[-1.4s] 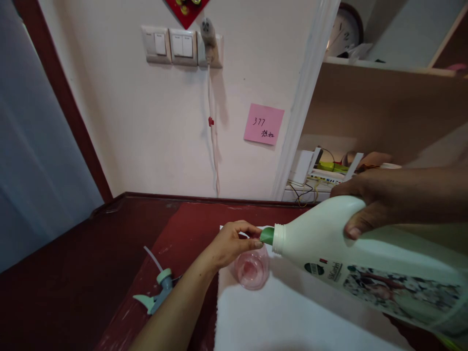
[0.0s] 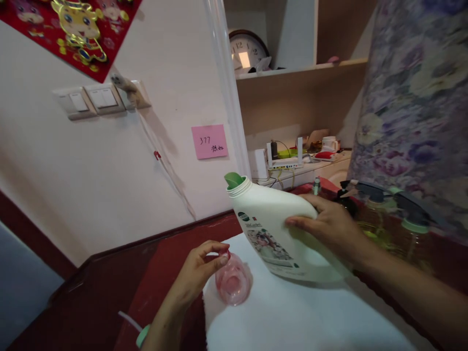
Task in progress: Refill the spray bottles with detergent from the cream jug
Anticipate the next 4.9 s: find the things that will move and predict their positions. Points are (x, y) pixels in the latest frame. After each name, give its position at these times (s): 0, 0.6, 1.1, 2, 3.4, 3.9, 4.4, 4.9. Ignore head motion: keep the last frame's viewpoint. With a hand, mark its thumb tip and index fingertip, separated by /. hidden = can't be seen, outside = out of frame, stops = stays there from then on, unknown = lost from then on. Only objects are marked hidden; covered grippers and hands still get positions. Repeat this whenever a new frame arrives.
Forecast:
cream detergent jug: (285, 234) (267, 234) (271, 235) stops
grey and green trigger spray head: (143, 338) (143, 338) (143, 338) (143, 338) (150, 245) (186, 222) (220, 249) (221, 251)
left hand: (230, 254)/(231, 248) (229, 255)/(230, 250) (228, 253)/(229, 247) (167, 275)/(157, 291) (174, 243)/(168, 229) (205, 221)/(197, 210) (231, 253)/(227, 239) (229, 256)/(227, 246)
right hand: (286, 217)/(287, 207) (276, 224)/(279, 215) (299, 238)/(297, 221) (268, 347)/outside (270, 347)/(260, 347) (269, 349)/(258, 344) stops

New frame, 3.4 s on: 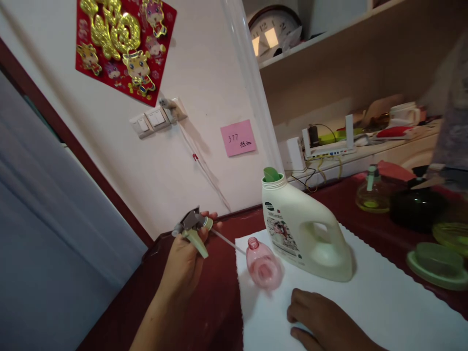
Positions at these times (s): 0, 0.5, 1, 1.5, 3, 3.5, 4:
grey and green trigger spray head: (193, 226) (224, 208) (252, 235) (251, 237) (248, 248) (247, 246) (246, 244)
left hand: (209, 226)/(205, 215) (232, 211)/(226, 201) (259, 240)/(255, 228) (258, 242)/(256, 234) (262, 253)/(259, 242) (260, 250)/(258, 243) unknown
right hand: (301, 331)/(291, 328) (301, 332)/(290, 325) (298, 330)/(289, 323) (301, 332)/(291, 325) (256, 245)/(260, 242) (256, 246)/(259, 243) (256, 247)/(262, 246)

